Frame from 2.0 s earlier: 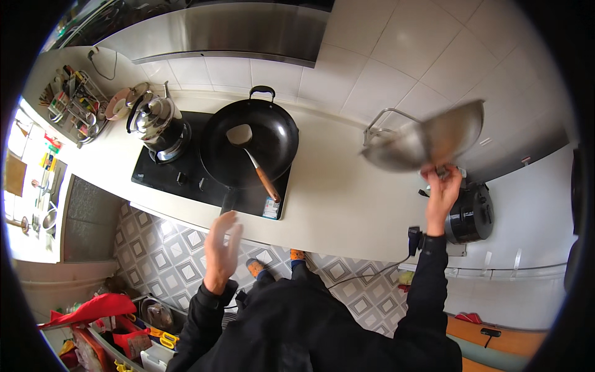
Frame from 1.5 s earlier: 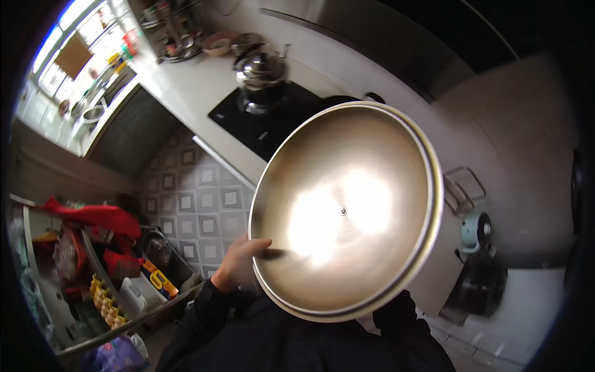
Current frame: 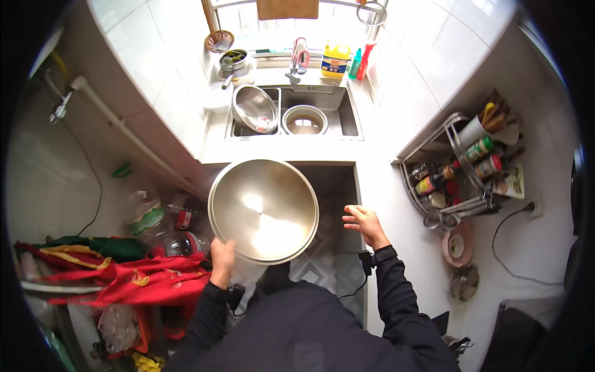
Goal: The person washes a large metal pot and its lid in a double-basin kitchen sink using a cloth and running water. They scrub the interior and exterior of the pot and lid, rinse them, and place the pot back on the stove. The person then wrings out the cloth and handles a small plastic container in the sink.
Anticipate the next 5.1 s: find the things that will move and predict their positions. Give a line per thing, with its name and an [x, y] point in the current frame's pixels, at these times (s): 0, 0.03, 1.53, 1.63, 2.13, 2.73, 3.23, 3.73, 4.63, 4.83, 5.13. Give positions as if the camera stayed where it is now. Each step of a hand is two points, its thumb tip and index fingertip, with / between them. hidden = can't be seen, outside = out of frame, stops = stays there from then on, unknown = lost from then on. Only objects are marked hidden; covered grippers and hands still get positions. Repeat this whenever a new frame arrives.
domed stainless steel lid: [263, 211] [266, 204] [300, 122] [300, 122] [311, 132] [315, 129] [308, 120] [304, 118] [296, 129] [300, 120] [304, 120]
small white dishcloth with pink trim: [263, 123] [263, 123] [263, 123] [263, 123] [265, 119] [271, 109] [307, 123] [293, 136] [332, 141] [325, 127] [312, 130]
left hand: [233, 247]/[232, 239] [236, 236]/[236, 227] [276, 131]/[276, 130] [277, 132]/[277, 131] [272, 112]/[269, 122] [271, 106]/[269, 110] [286, 134]/[286, 133] [284, 130]/[283, 128] [282, 124]/[276, 120] [284, 128]/[279, 122] [287, 129]/[282, 121]
right hand: [350, 211]/[344, 211] [353, 203]/[348, 204] [298, 95]/[289, 84] [307, 100]/[301, 89] [344, 134]/[342, 136] [345, 134]/[342, 135] [336, 124]/[341, 115] [301, 142]/[295, 136] [328, 145]/[333, 145] [329, 132]/[329, 128] [313, 128]/[314, 124]

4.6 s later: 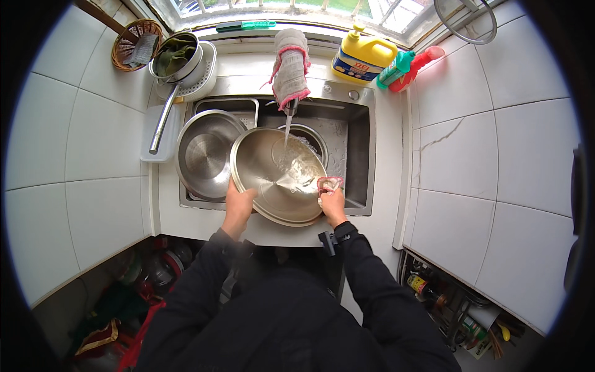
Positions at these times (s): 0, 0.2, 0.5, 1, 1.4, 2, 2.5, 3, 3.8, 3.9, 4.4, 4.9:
domed stainless steel lid: [279, 176] [285, 175] [290, 176] [277, 169] [272, 174] [277, 173] [288, 179] [320, 167] [303, 163] stops
small white dishcloth with pink trim: [329, 185] [323, 170] [304, 169] [303, 202] [324, 170] [333, 184] [342, 162] [366, 143] [348, 130] [343, 128] [335, 125] [353, 121]
left hand: [255, 192]/[247, 172] [258, 197]/[252, 175] [262, 198]/[257, 174] [247, 191]/[241, 165] [235, 191]/[236, 170] [248, 194]/[242, 174] [248, 183]/[238, 166] [306, 172]/[301, 170] [269, 134]/[278, 134] [270, 122]/[279, 117] [287, 137]/[286, 136] [276, 141]/[273, 153]
right hand: [323, 191]/[330, 185] [327, 176]/[329, 167] [305, 163]/[308, 152] [309, 200]/[301, 194] [327, 172]/[329, 168] [323, 188]/[326, 186] [339, 172]/[336, 167] [365, 143]/[366, 148] [339, 135]/[340, 136] [336, 136]/[338, 134] [327, 132]/[331, 131] [344, 123]/[347, 114]

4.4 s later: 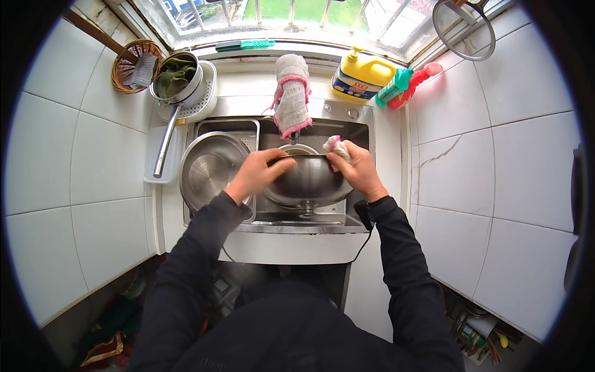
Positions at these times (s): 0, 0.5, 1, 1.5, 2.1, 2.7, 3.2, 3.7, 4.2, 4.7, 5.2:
domed stainless steel lid: [307, 181] [305, 182] [304, 185] [310, 192] [309, 191] [311, 187] [313, 189] [311, 201] [299, 180] [302, 179] [312, 188]
small white dishcloth with pink trim: [336, 150] [352, 142] [334, 141] [329, 153] [348, 150] [346, 145] [341, 138] [350, 162] [325, 155] [324, 153] [350, 137]
left hand: [289, 161]/[287, 159] [278, 166]/[275, 177] [267, 179]/[268, 187] [285, 191]/[280, 186] [273, 195]/[270, 197] [281, 185]/[279, 194] [274, 191]/[271, 200] [287, 186]/[287, 181] [268, 183]/[270, 193] [273, 184]/[275, 194] [260, 204]/[264, 205]
right hand: [327, 156]/[332, 154] [344, 143]/[347, 134] [331, 145]/[327, 144] [324, 164]/[334, 162] [342, 149]/[336, 152] [340, 145]/[343, 134] [336, 142]/[329, 138] [300, 174]/[309, 170] [321, 165]/[325, 148] [316, 158]/[322, 138] [345, 135]/[337, 133]

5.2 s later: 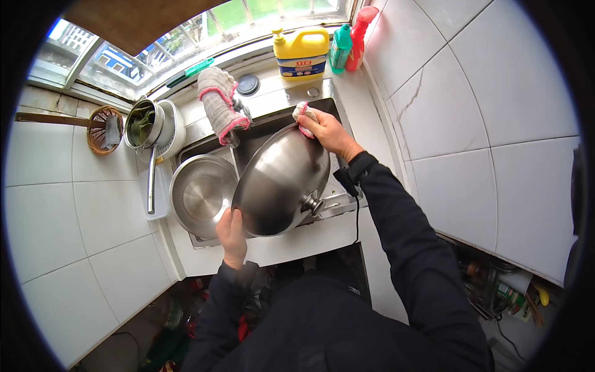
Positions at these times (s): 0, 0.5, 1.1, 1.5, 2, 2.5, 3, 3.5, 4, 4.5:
domed stainless steel lid: [282, 179] [274, 185] [267, 173] [280, 190] [276, 185] [274, 182] [269, 182] [267, 177] [286, 171] [282, 181]
small white dishcloth with pink trim: [304, 117] [276, 150] [290, 157] [275, 149] [292, 129] [308, 124] [293, 153] [312, 134] [333, 118] [313, 158]
left hand: [238, 210]/[244, 210] [239, 199]/[244, 199] [231, 197]/[241, 199] [245, 200]/[252, 202] [233, 214]/[234, 204] [235, 206]/[239, 205] [233, 207]/[242, 205] [224, 212]/[233, 208] [232, 208]/[235, 196] [235, 199]/[244, 203]
right hand: [297, 117]/[291, 118] [278, 155]/[277, 137] [291, 163]/[288, 139] [265, 163]/[256, 145] [287, 139]/[284, 132] [298, 128]/[293, 122] [293, 162]/[291, 144] [309, 138]/[301, 133] [327, 121]/[320, 124] [313, 165]/[311, 136]

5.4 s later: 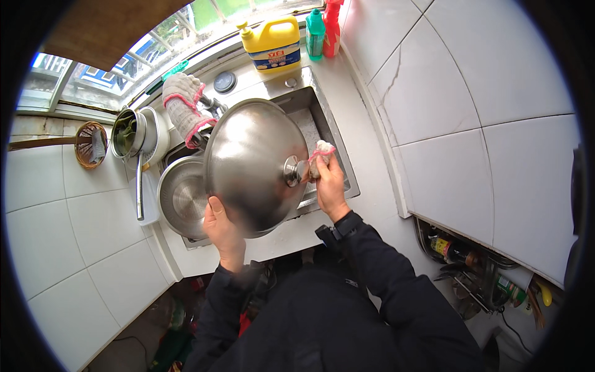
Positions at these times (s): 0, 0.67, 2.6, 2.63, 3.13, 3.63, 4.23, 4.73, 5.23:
domed stainless steel lid: [256, 167] [255, 168] [297, 181] [299, 181] [272, 174] [265, 176] [263, 180] [266, 178] [272, 195]
small white dishcloth with pink trim: [322, 155] [292, 182] [318, 157] [315, 160] [275, 206] [257, 193] [315, 146] [320, 179] [311, 147]
left hand: [210, 198]/[226, 193] [216, 192]/[232, 188] [274, 209]/[267, 190] [277, 208]/[268, 189] [254, 205]/[247, 189] [246, 212]/[239, 193] [231, 217]/[226, 194] [219, 196]/[216, 180] [234, 229]/[237, 219]
right hand: [317, 158]/[312, 147] [298, 188]/[292, 174] [323, 151]/[322, 144] [317, 157]/[318, 145] [281, 206]/[274, 207] [259, 210]/[257, 203] [310, 153]/[320, 149] [313, 183]/[313, 179] [309, 157]/[307, 148]

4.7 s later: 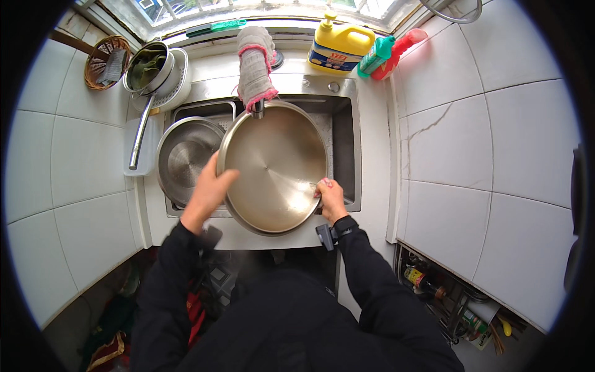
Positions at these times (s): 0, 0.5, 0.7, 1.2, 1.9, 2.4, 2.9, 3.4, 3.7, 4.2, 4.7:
domed stainless steel lid: [272, 167] [279, 187] [276, 172] [283, 180] [305, 204] [286, 159] [300, 190] [289, 197] [265, 167] [291, 196] [274, 189]
small white dishcloth with pink trim: [324, 185] [328, 153] [335, 165] [335, 155] [339, 148] [342, 142] [332, 136] [286, 133] [324, 147] [326, 140] [312, 138]
left hand: [235, 171]/[232, 153] [234, 210]/[238, 200] [231, 168]/[230, 163] [244, 214]/[246, 203] [261, 186]/[262, 183] [240, 179]/[247, 171] [230, 155]/[249, 168] [238, 206]/[244, 200] [232, 205]/[236, 198] [215, 172]/[237, 181] [223, 205]/[227, 200]
right hand: [317, 187]/[318, 183] [323, 162]/[323, 152] [329, 170]/[329, 167] [331, 165]/[332, 146] [283, 154]/[270, 148] [336, 149]/[338, 143] [332, 144]/[329, 140] [291, 141]/[283, 129] [319, 156]/[320, 146] [327, 152]/[321, 145] [310, 148]/[307, 136]

